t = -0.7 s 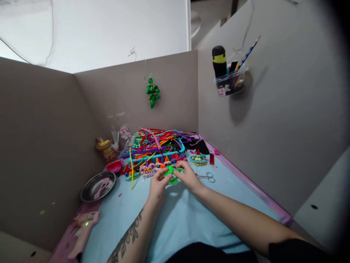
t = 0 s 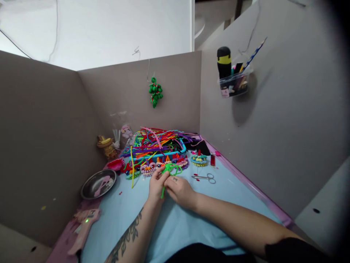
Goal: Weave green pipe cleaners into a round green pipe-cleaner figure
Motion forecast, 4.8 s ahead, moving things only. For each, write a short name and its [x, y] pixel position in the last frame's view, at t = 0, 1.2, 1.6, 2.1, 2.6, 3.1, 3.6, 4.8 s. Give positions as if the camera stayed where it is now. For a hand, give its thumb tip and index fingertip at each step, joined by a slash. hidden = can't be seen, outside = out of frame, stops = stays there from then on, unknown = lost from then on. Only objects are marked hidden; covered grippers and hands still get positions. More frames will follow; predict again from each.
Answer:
left hand: [169, 173]/[164, 168] [167, 171]/[163, 167] [166, 170]/[162, 167] [165, 170]/[161, 167] [166, 171]/[162, 167] [167, 172]/[166, 166] [170, 174]/[168, 168] [173, 175]/[172, 170]
right hand: [167, 187]/[164, 188] [176, 171]/[175, 173] [176, 176]/[173, 170] [164, 200]/[161, 202] [174, 177]/[169, 175] [174, 172]/[173, 171] [175, 170]/[173, 170] [175, 170]/[180, 176]

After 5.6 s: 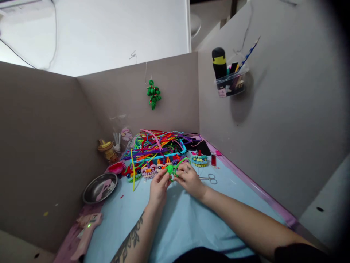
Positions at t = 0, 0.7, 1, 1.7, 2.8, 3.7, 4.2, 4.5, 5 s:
right hand: [174, 178]/[174, 178] [175, 171]/[176, 172] [175, 170]/[176, 175] [175, 174]/[176, 178] [176, 174]/[178, 176] [177, 173]/[176, 171] [174, 175]/[176, 176] [176, 175]/[177, 176] [177, 172]/[177, 173]

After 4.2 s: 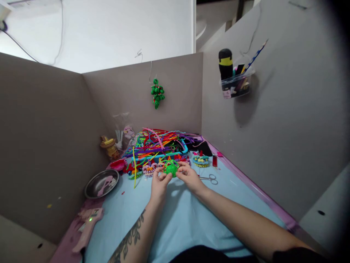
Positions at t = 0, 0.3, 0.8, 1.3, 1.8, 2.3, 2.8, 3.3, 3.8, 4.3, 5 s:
round green pipe-cleaner figure: [172, 169] [172, 170] [173, 172] [173, 174] [174, 178] [174, 171] [171, 172] [167, 171] [168, 171] [172, 174] [173, 175]
left hand: [172, 174]/[163, 169] [172, 174]/[164, 171] [172, 174]/[165, 170] [174, 177]/[169, 171] [174, 179]/[172, 174] [173, 175]/[167, 167] [178, 178]/[170, 167] [171, 174]/[164, 165] [172, 175]/[166, 168] [176, 179]/[172, 171] [178, 181]/[172, 172]
right hand: [176, 173]/[177, 175] [177, 173]/[178, 175] [178, 170]/[179, 172] [178, 171]/[179, 172] [178, 175]/[179, 175] [179, 169]/[180, 173] [177, 173]/[178, 175] [188, 160]/[189, 163] [181, 167]/[184, 171] [182, 167]/[186, 169] [178, 175]/[181, 179]

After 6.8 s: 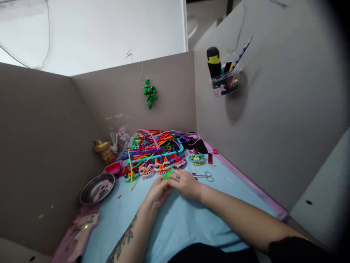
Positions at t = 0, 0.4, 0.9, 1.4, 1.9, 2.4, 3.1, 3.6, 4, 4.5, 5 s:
round green pipe-cleaner figure: [168, 175] [168, 174] [167, 174] [167, 174] [166, 172] [165, 173] [164, 170] [161, 171] [165, 173] stops
left hand: [172, 180]/[171, 177] [170, 177]/[168, 177] [171, 179]/[169, 174] [172, 180]/[169, 172] [172, 180]/[165, 171] [171, 178]/[163, 171] [168, 176]/[164, 170] [165, 173]/[162, 170] [170, 177]/[165, 170] [172, 178]/[167, 171] [168, 175]/[168, 171]
right hand: [171, 184]/[168, 184] [168, 204]/[167, 208] [175, 173]/[171, 172] [174, 175]/[171, 175] [173, 174]/[170, 173] [173, 176]/[171, 175] [171, 181]/[168, 181] [173, 198]/[166, 202] [174, 173]/[171, 173] stops

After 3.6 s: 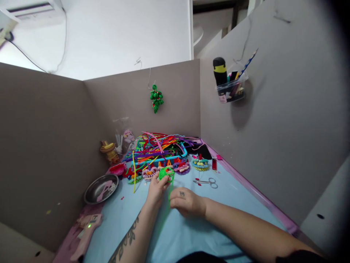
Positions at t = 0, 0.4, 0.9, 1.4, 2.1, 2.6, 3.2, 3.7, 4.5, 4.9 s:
round green pipe-cleaner figure: [165, 175] [168, 177] [169, 178] [170, 178] [171, 178] [171, 178] [168, 178] [172, 181] [173, 182] [175, 175]
left hand: [168, 176]/[165, 174] [173, 181]/[169, 174] [176, 182]/[171, 174] [171, 179]/[171, 174] [173, 181]/[173, 173] [175, 182]/[173, 175] [171, 178]/[169, 176] [175, 183]/[172, 177] [175, 183]/[170, 176] [168, 177]/[163, 174]
right hand: [176, 202]/[169, 206] [177, 177]/[175, 177] [177, 177]/[175, 178] [176, 179]/[175, 177] [176, 180]/[176, 180] [175, 181]/[177, 182] [176, 180]/[175, 181] [178, 175]/[177, 174] [177, 178]/[177, 178] [179, 173]/[181, 177]

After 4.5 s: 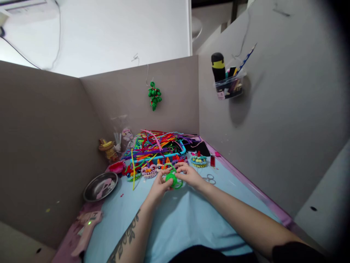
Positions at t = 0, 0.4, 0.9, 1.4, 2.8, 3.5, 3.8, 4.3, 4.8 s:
round green pipe-cleaner figure: [172, 179] [174, 172] [171, 173] [170, 173] [173, 174] [173, 173] [172, 171] [172, 174] [171, 163]
left hand: [174, 179]/[169, 173] [167, 174]/[162, 171] [175, 178]/[163, 166] [175, 180]/[164, 166] [167, 174]/[170, 173] [166, 175]/[168, 173] [171, 181]/[172, 177] [167, 178]/[167, 175] [162, 164]/[160, 163]
right hand: [175, 175]/[176, 175] [177, 169]/[180, 174] [175, 172]/[176, 174] [175, 172]/[177, 176] [178, 169]/[178, 173] [178, 168]/[179, 173] [178, 166]/[179, 172] [177, 170]/[177, 174] [176, 161]/[180, 166]

